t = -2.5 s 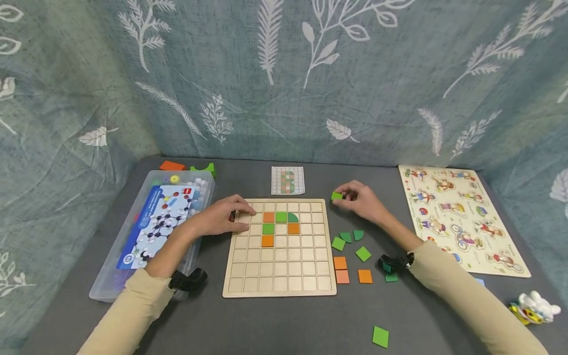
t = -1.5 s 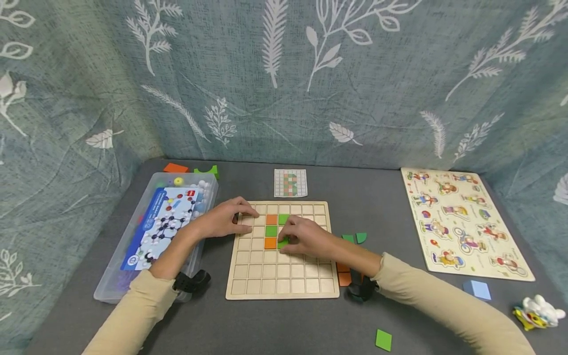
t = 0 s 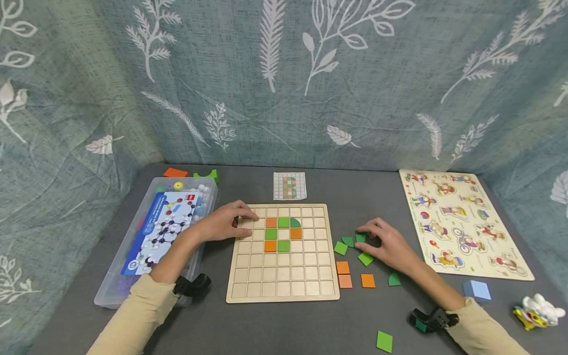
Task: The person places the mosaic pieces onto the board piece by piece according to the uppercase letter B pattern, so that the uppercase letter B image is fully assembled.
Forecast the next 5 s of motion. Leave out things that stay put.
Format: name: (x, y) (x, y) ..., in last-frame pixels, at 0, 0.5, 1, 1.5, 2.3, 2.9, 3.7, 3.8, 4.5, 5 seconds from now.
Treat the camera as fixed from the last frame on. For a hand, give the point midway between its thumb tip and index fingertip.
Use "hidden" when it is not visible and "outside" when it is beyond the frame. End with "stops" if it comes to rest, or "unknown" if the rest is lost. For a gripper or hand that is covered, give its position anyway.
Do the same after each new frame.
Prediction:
dark green quarter-circle tile: (360, 238) (361, 239) (361, 239) (361, 237) (311, 252) (297, 244) stops
right hand: (343, 238) (342, 240) (343, 240) (341, 238) (294, 252) (279, 246) (279, 246) (280, 246) (300, 244) (332, 248)

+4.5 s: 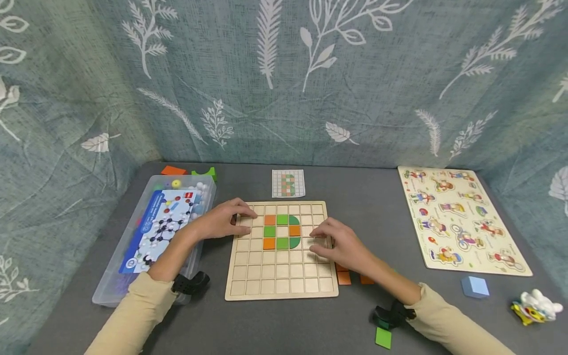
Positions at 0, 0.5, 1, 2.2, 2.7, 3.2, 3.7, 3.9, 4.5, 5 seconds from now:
light green square tile: (365, 255) (365, 255) (365, 254) (337, 248) (275, 258) (268, 258) stops
right hand: (299, 242) (331, 245) (346, 252) (324, 254) (266, 260) (257, 260) (256, 260) (258, 261) (319, 256) (350, 276)

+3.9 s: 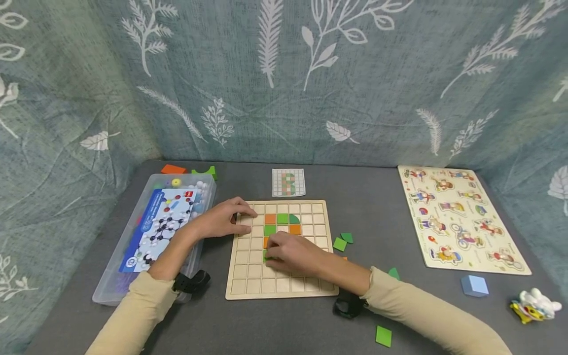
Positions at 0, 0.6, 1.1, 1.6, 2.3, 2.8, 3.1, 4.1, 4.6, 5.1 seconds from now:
orange square tile: (367, 277) (367, 277) (367, 276) (367, 276) (361, 275) (304, 256) (283, 257) stops
right hand: (258, 260) (319, 255) (350, 275) (356, 281) (344, 275) (293, 255) (273, 257) (270, 257) (283, 254) (326, 273)

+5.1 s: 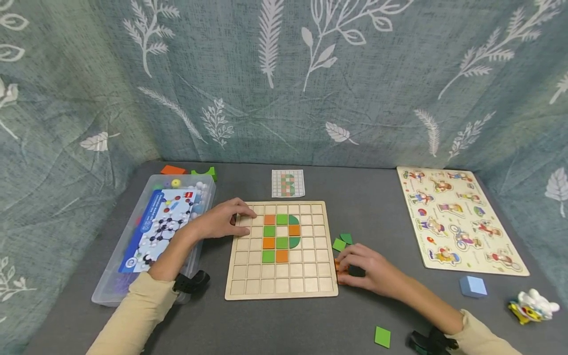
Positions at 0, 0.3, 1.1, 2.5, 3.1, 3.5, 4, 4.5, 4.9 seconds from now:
salmon square tile: (342, 277) (343, 278) (345, 282) (274, 272) (267, 270) stops
light green square tile: (382, 336) (382, 336) (382, 336) (359, 319) stops
right hand: (326, 273) (331, 282) (337, 287) (265, 273) (256, 271) (255, 270) (283, 269) (338, 256) (338, 250)

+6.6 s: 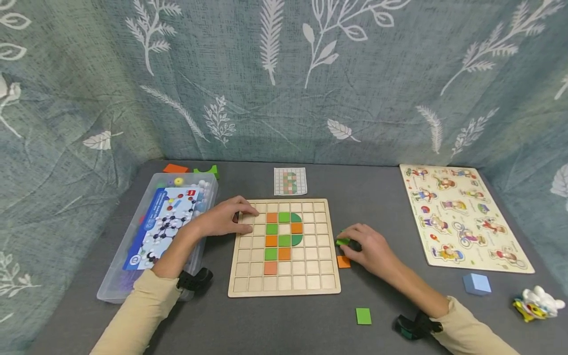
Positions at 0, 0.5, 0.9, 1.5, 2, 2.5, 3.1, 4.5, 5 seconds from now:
light green square tile: (343, 242) (307, 265) (275, 283) (268, 283) stops
orange square tile: (343, 261) (343, 261) (343, 261) (343, 261) (343, 261) (343, 261) (344, 261) (325, 279) (296, 285)
right hand: (325, 242) (293, 265) (262, 282) (258, 283) (257, 284) (286, 269) (333, 265) (309, 275) (281, 282)

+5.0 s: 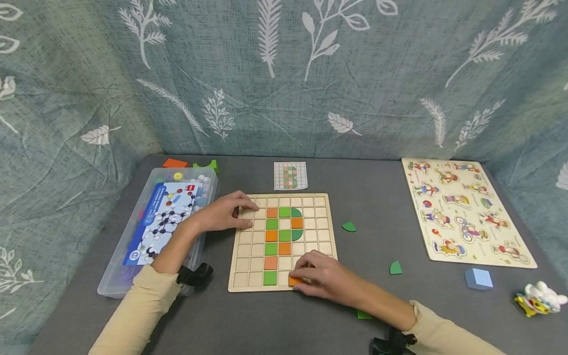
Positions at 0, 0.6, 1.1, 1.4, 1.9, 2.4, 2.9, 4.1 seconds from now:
orange square tile: (296, 281) (285, 280) stops
right hand: (281, 278) (271, 278) (270, 279) (272, 281) (316, 261) (370, 255) (383, 262) (377, 264)

